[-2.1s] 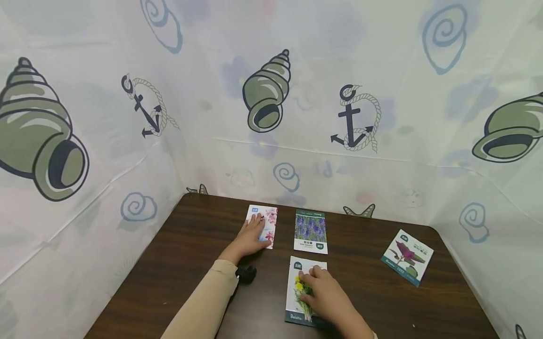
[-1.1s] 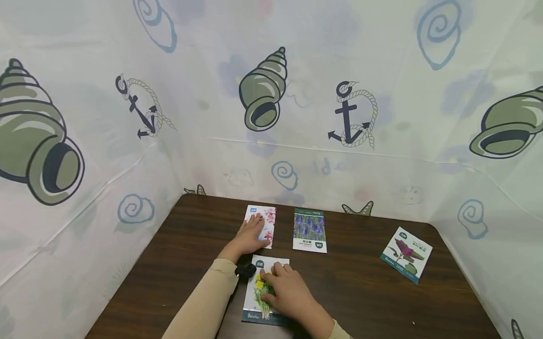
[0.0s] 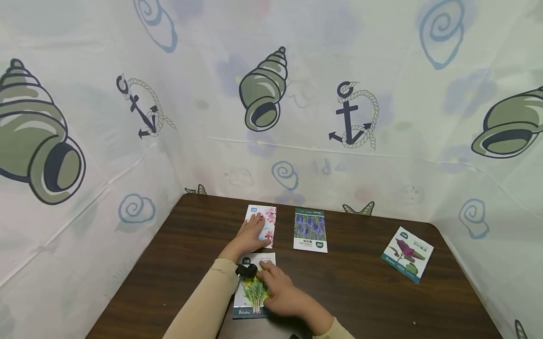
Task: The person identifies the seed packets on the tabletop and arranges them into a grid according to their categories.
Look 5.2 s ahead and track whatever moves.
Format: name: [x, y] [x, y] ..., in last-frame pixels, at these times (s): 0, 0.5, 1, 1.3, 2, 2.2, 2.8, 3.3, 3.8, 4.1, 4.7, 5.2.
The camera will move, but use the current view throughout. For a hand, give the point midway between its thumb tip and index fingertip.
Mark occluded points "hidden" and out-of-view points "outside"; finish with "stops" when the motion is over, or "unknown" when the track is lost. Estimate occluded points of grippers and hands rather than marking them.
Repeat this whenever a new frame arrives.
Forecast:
right hand: [253, 287] [252, 289] [251, 289] [253, 289] [252, 288] [251, 288] [269, 268] [293, 250] [316, 238] [326, 236] [347, 233] [370, 234]

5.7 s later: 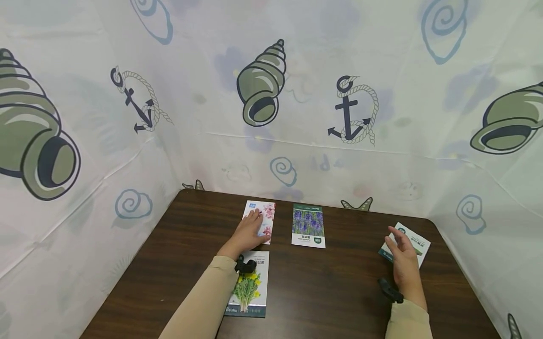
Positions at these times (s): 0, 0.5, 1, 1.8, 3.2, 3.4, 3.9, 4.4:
seed packet with magenta vegetable picture: [405, 250] [405, 249] [404, 249] [395, 245] [392, 248] [390, 250] [387, 252] [378, 257]
right hand: [380, 231] [387, 235] [384, 237] [376, 243] [371, 245] [370, 245] [365, 249] [358, 255]

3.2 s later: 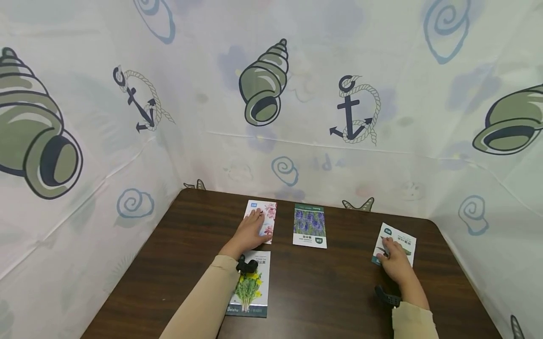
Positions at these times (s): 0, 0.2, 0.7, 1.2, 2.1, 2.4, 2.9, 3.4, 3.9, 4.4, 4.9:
seed packet with magenta vegetable picture: [394, 249] [392, 251] [389, 252] [380, 257] [360, 274] [356, 279] [348, 288] [336, 296] [322, 302] [316, 306] [316, 306]
right hand: [373, 245] [371, 246] [367, 249] [359, 255] [340, 271] [335, 280] [328, 287] [316, 296] [302, 302] [295, 307] [296, 307]

